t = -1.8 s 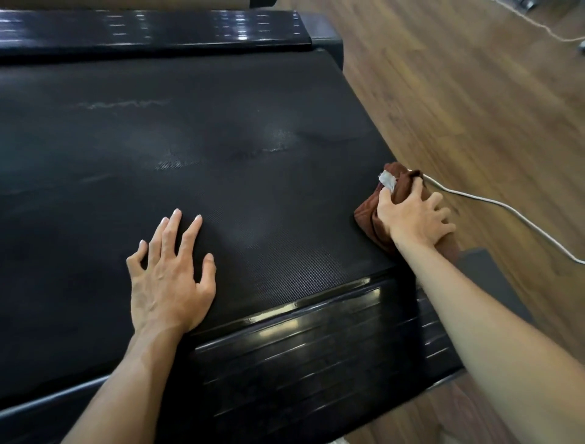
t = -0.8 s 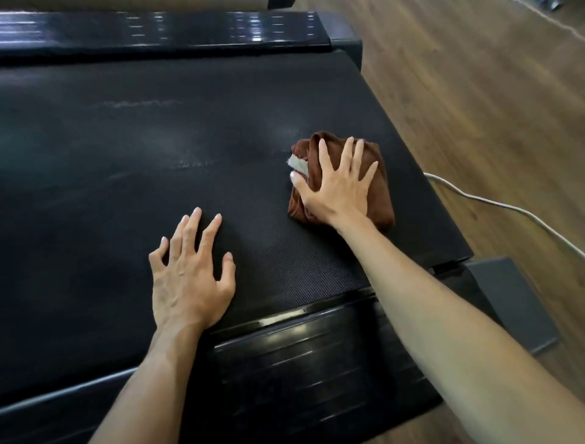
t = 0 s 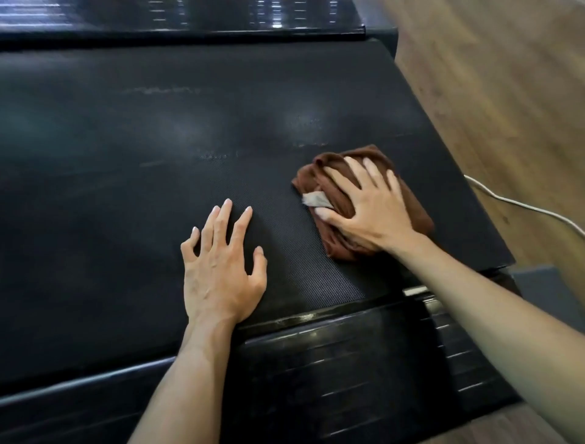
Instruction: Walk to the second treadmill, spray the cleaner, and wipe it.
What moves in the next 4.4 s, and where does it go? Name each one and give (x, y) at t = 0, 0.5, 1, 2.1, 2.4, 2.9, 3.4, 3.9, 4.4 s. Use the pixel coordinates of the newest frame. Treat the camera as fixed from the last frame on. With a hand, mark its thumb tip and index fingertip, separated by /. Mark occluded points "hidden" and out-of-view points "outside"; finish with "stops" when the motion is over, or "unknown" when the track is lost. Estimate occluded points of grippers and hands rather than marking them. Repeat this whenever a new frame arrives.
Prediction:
brown cleaning cloth: (360, 203) (317, 157) (325, 137) (289, 138) (238, 179) (230, 214) (172, 264) (155, 269) (232, 114)
left hand: (257, 249)/(244, 210) (256, 249)/(243, 212) (258, 249)/(245, 210) (157, 222)/(124, 184) (158, 222)/(125, 184) (136, 224)/(115, 189) (43, 288)/(14, 251) (9, 279)/outside (106, 197)/(60, 166)
right hand: (321, 211)/(330, 172) (283, 156)/(286, 129) (290, 131)/(297, 110) (251, 129)/(262, 113) (201, 187)/(195, 158) (184, 222)/(187, 182) (116, 281)/(122, 231) (100, 285)/(94, 240) (191, 106)/(206, 91)

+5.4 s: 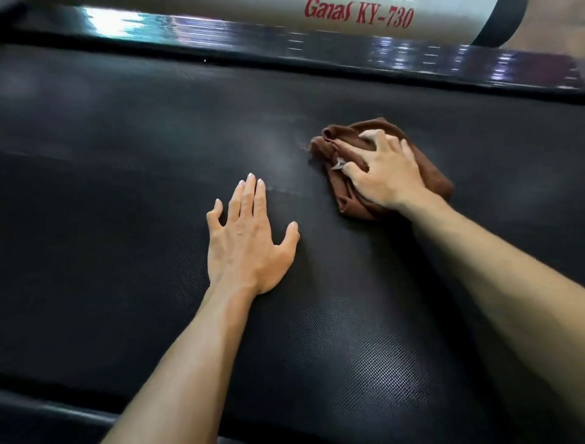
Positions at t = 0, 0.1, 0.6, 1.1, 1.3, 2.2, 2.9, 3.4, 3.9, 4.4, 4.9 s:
brown cleaning cloth: (378, 169) (375, 149) (369, 122) (295, 127) (356, 119) (377, 139) (501, 156) (547, 179) outside (582, 168) (575, 205)
left hand: (292, 219)/(257, 177) (291, 220)/(256, 178) (293, 220)/(258, 176) (291, 218)/(258, 176) (295, 220)/(260, 176) (294, 219)/(258, 177) (288, 218)/(257, 174) (433, 232)/(411, 180) (479, 234)/(443, 181) (480, 234)/(440, 179) (483, 231)/(441, 175)
right hand: (341, 161)/(336, 145) (342, 141)/(340, 129) (338, 112)/(348, 104) (264, 128)/(263, 110) (326, 113)/(330, 97) (343, 137)/(347, 117) (460, 138)/(479, 127) (506, 156)/(522, 141) (552, 139)/(569, 129) (547, 149)/(566, 134) (528, 187)/(539, 163)

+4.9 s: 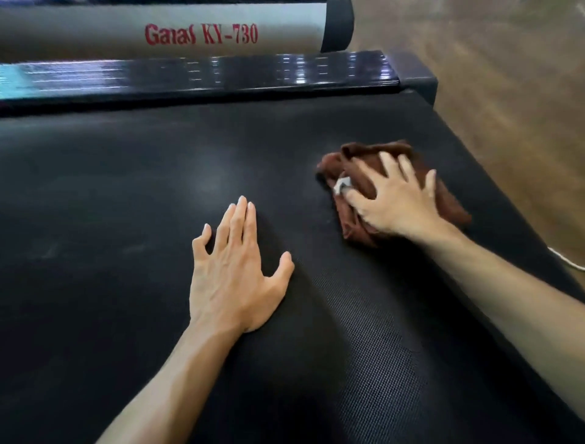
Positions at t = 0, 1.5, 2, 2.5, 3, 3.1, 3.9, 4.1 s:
brown cleaning cloth: (388, 193) (357, 199) (297, 392) (252, 270) (223, 370) (182, 366) (60, 335) outside
left hand: (287, 250)/(249, 198) (283, 249)/(245, 202) outside/(27, 402) outside outside outside (115, 328)/(87, 271) outside
right hand: (345, 186)/(356, 159) (311, 195)/(324, 162) (216, 396)/(242, 315) (187, 266)/(219, 223) (140, 368)/(179, 301) (87, 375)/(141, 302) (183, 355)/(183, 306) (175, 370)/(192, 311)

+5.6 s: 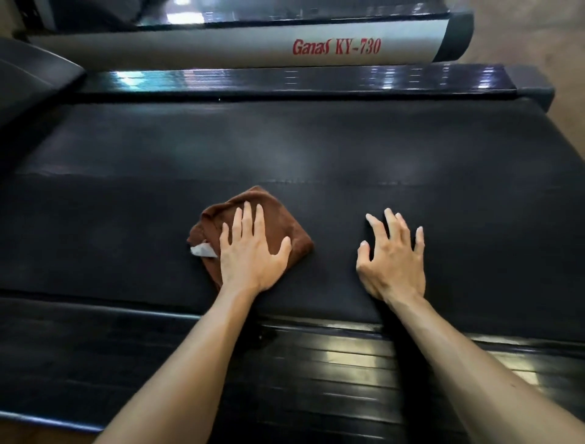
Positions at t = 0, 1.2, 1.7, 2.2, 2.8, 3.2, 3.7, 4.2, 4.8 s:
brown cleaning cloth: (250, 238) (254, 252) (254, 257) (248, 255) (238, 258) (240, 261) (252, 261) (395, 241) (384, 283)
left hand: (285, 236)/(254, 204) (297, 247)/(267, 209) (220, 252)/(226, 224) (199, 233)/(210, 223) (189, 222)/(198, 219) (172, 242)/(182, 237) (209, 239)/(198, 244) (262, 237)/(261, 225) (185, 301)/(188, 279)
right hand: (366, 242)/(373, 214) (365, 242)/(379, 214) (348, 244)/(353, 221) (234, 291)/(255, 290) (233, 304)/(249, 305) (226, 273)/(237, 278) (208, 273)/(223, 231) (356, 233)/(385, 207) (355, 276)/(355, 242)

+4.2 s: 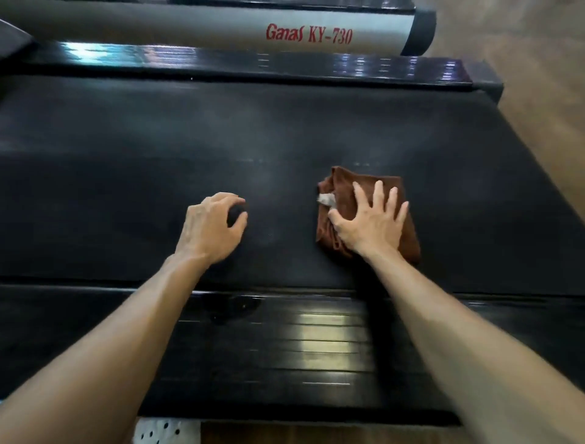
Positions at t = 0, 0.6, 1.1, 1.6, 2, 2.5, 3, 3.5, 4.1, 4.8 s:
brown cleaning cloth: (367, 216) (358, 252) (237, 255) (326, 248) (320, 236) (309, 218) (325, 214) (322, 239) (324, 240) (301, 238)
left hand: (242, 213)/(240, 201) (164, 277)/(166, 256) (146, 284)/(161, 252) (146, 286)/(162, 252) (146, 285)/(162, 253) (146, 286)/(163, 255) (148, 285)/(165, 254) (150, 283)/(164, 255) (153, 284)/(165, 256) (155, 285)/(165, 254)
right hand: (332, 209)/(359, 185) (332, 246)/(331, 217) (195, 255)/(217, 219) (294, 250)/(306, 214) (278, 233)/(298, 198) (273, 215)/(289, 187) (296, 205)/(310, 184) (285, 234)/(306, 203) (281, 235)/(307, 204) (271, 228)/(285, 217)

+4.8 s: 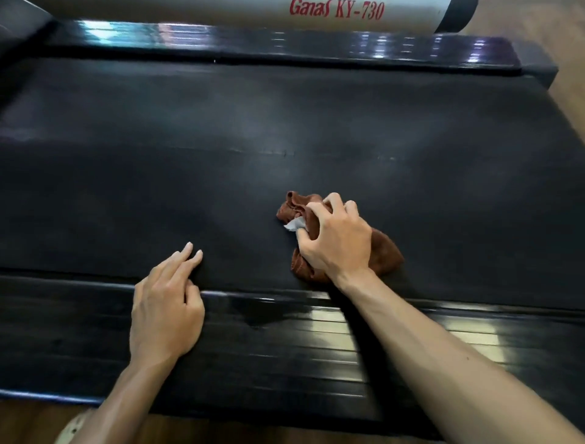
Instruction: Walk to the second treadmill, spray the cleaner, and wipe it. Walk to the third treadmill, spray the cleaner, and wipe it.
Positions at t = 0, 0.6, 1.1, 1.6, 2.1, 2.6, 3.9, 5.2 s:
brown cleaning cloth: (335, 240) (269, 252) outside outside outside outside (128, 241) hidden
left hand: (187, 285)/(196, 253) (190, 284)/(194, 253) outside outside outside outside outside unknown
right hand: (303, 228)/(316, 216) (221, 225)/(243, 203) outside outside outside outside outside/(48, 44) unknown

